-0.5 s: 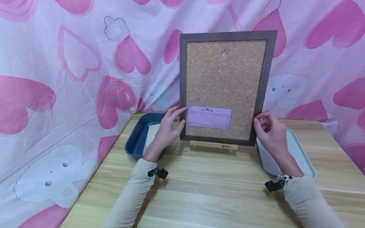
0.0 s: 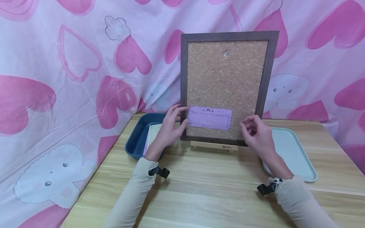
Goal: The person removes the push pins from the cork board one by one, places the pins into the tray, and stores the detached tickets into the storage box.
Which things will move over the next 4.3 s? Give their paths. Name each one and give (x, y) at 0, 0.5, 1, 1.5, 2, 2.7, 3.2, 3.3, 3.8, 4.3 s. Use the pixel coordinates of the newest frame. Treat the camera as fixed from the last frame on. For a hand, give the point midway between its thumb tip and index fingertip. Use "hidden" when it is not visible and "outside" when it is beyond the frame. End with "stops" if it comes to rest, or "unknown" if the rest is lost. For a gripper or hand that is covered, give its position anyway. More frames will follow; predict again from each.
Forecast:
right hand: (244, 124) (229, 119) (218, 115) (210, 111) stops

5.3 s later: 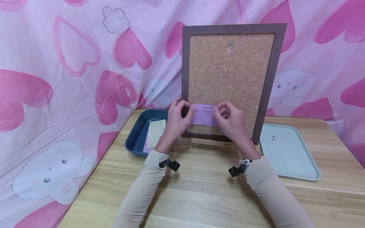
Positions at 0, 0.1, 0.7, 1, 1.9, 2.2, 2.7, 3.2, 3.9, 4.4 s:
purple paper ticket: (210, 115) (209, 115) (207, 113) (203, 110) (183, 117) (170, 120) (161, 126) (144, 131) (152, 138) (151, 139)
small metal push pin: (215, 107) (217, 108) (227, 109) (233, 111) (270, 112) (277, 113) (279, 117) (278, 128) (277, 139) (275, 139)
left hand: (192, 108) (192, 108) (188, 106) (184, 103) (165, 104) (155, 105) (149, 108) (135, 112) (155, 122) (155, 125)
right hand: (217, 109) (218, 109) (230, 112) (236, 113) (274, 115) (281, 115) (283, 118) (283, 128) (282, 140) (281, 141)

